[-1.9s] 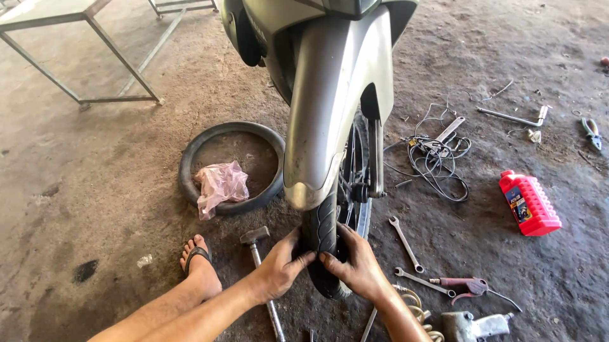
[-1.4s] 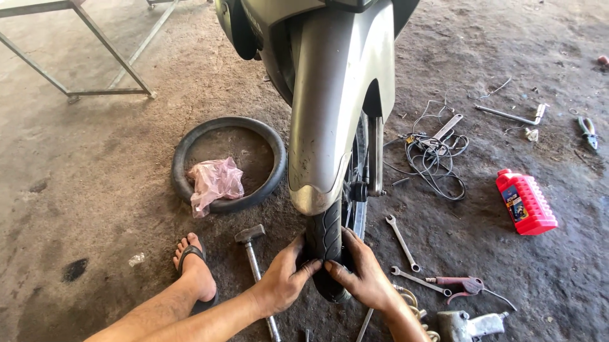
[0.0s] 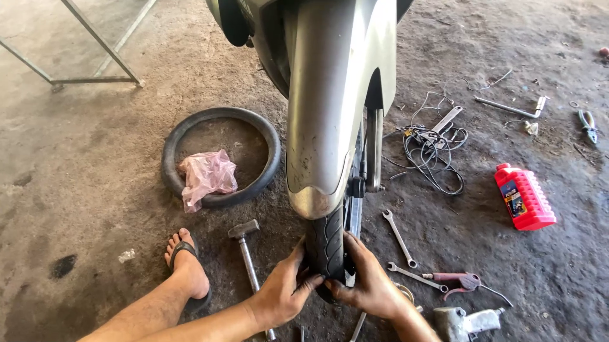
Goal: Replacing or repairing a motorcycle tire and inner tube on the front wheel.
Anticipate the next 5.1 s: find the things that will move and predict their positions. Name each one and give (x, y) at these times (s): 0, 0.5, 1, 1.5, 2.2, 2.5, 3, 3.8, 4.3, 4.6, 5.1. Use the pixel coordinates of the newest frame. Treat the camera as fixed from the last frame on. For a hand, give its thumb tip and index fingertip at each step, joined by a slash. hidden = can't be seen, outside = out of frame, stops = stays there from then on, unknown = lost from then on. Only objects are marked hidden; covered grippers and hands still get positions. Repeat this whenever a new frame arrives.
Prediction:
motorcycle front wheel: (335, 214) (336, 227) (335, 230) (336, 233) (337, 236) (336, 235) (338, 235) (323, 201) (326, 199) (332, 194) (321, 193)
left hand: (321, 274)/(321, 232) (330, 264)/(330, 246) (331, 266)/(326, 231) (330, 271)/(332, 240) (329, 272)/(325, 241) (331, 274)/(329, 244) (333, 273)/(333, 244) (305, 286)/(303, 258) (280, 234)/(256, 215) (286, 217)/(243, 188) (286, 209)/(248, 187)
right hand: (329, 285)/(332, 228) (336, 275)/(331, 242) (338, 278)/(336, 233) (340, 280)/(339, 234) (340, 277)/(340, 242) (340, 281)/(340, 246) (339, 280)/(340, 242) (316, 298)/(325, 261) (376, 296)/(373, 290) (340, 257)/(339, 245) (314, 254)/(310, 245)

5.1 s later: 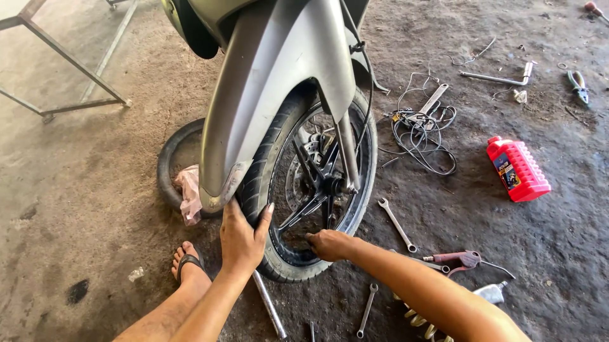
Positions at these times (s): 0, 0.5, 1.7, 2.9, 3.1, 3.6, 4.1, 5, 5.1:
motorcycle front wheel: (309, 185) (308, 185) (304, 173) stops
small combination wrench: (367, 310) (367, 310) (367, 310) (367, 310) (367, 310) (364, 312) (417, 273) (421, 279) (421, 279)
bent metal tire lever: (312, 332) (312, 332) (312, 332) (312, 332) (312, 332) (312, 332) (312, 332) (342, 313) (353, 298)
yellowish coiled air hose: (421, 321) (421, 321) (477, 330) (577, 302) (578, 301) (555, 298) stops
maroon air blow gun: (462, 258) (462, 258) hidden (447, 252) (444, 251) (455, 249) stops
left hand: (270, 205)/(232, 187) (267, 207)/(230, 187) (269, 220)/(225, 195) (268, 213)/(240, 215) (268, 211)/(240, 215) (265, 213)/(243, 213) (268, 210)/(243, 205) stops
right hand: (312, 246)/(308, 238) (308, 245)/(315, 245) (422, 253)/(425, 250) (454, 252)/(454, 248) (449, 244)/(448, 242) (374, 304)/(358, 301) (387, 299)/(387, 299) (355, 323)/(349, 318) (364, 309)/(362, 307)

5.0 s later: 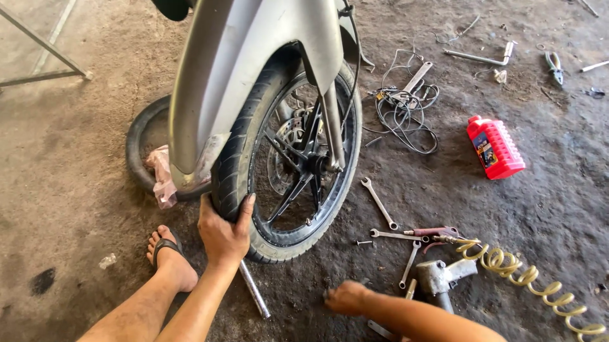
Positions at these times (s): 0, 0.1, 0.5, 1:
motorcycle front wheel: (290, 161) (288, 160) (286, 160) (329, 194)
bent metal tire lever: (328, 296) (340, 282) (377, 267) (377, 267)
left hand: (252, 196)/(226, 189) (250, 196)/(223, 189) (248, 198)/(220, 191) (278, 269)/(277, 244)
right hand: (342, 306)/(336, 301) (351, 292)/(348, 290) (387, 229)/(384, 219) (362, 169)/(347, 172)

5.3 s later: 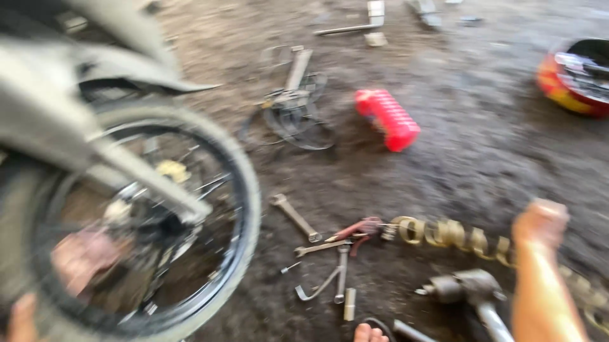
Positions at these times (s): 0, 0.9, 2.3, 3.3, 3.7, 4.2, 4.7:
motorcycle front wheel: (133, 223) (92, 263) (161, 230) (153, 233) (157, 221) (162, 219) (155, 220)
left hand: (46, 316)/(40, 307) (18, 293)/(20, 285) (33, 285)/(34, 285) (39, 315)/(46, 301) outside/(95, 338) outside/(79, 321) outside/(47, 301)
right hand: (533, 212)/(533, 218) (206, 286)/(205, 276) (221, 275)/(226, 268) (223, 275)/(226, 273) (229, 226)/(232, 224) stops

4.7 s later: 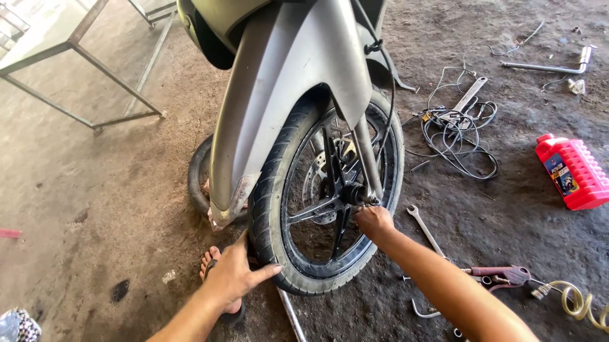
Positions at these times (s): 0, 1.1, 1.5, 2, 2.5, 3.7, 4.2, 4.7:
motorcycle front wheel: (326, 194) (333, 197) (342, 222) (340, 223) (371, 247) (397, 175) (386, 177) (383, 169)
left hand: (282, 271)/(263, 227) (277, 268)/(273, 228) (315, 281)/(320, 250) (322, 275)/(321, 246) (364, 283)/(356, 258) outside/(323, 341) outside outside/(314, 338)
right hand: (364, 219)/(366, 223) (316, 275)/(321, 249) (324, 290)/(335, 235) (328, 287)/(332, 239) (386, 266)/(382, 233) (500, 245)/(517, 220) (482, 261)/(503, 230) (475, 268)/(488, 241)

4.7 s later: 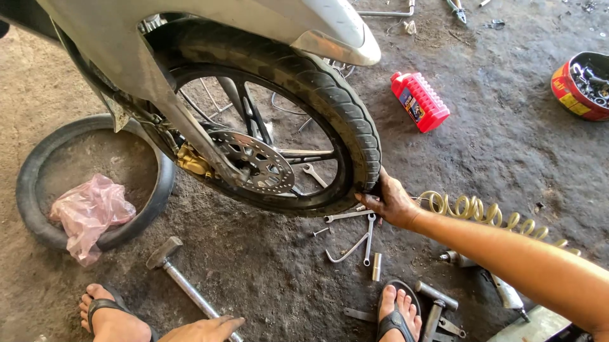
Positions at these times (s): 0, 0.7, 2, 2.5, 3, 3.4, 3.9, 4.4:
motorcycle front wheel: (262, 128) (258, 157) (213, 154) (209, 154) (212, 153) (224, 198) (241, 215) (240, 202)
left hand: (230, 341)/(239, 318) (249, 327)/(248, 291) (242, 228)/(216, 194) (237, 229)/(236, 193) (237, 225)/(241, 194) (233, 219)/(233, 197) (230, 216)/(237, 203) (219, 219)/(230, 209)
right hand: (359, 197)/(364, 172) (329, 247)/(326, 223) (278, 218)/(276, 195) (260, 218)/(263, 190) (258, 216)/(264, 191) (244, 223)/(244, 196) (236, 219)/(238, 191) (236, 218)/(244, 181)

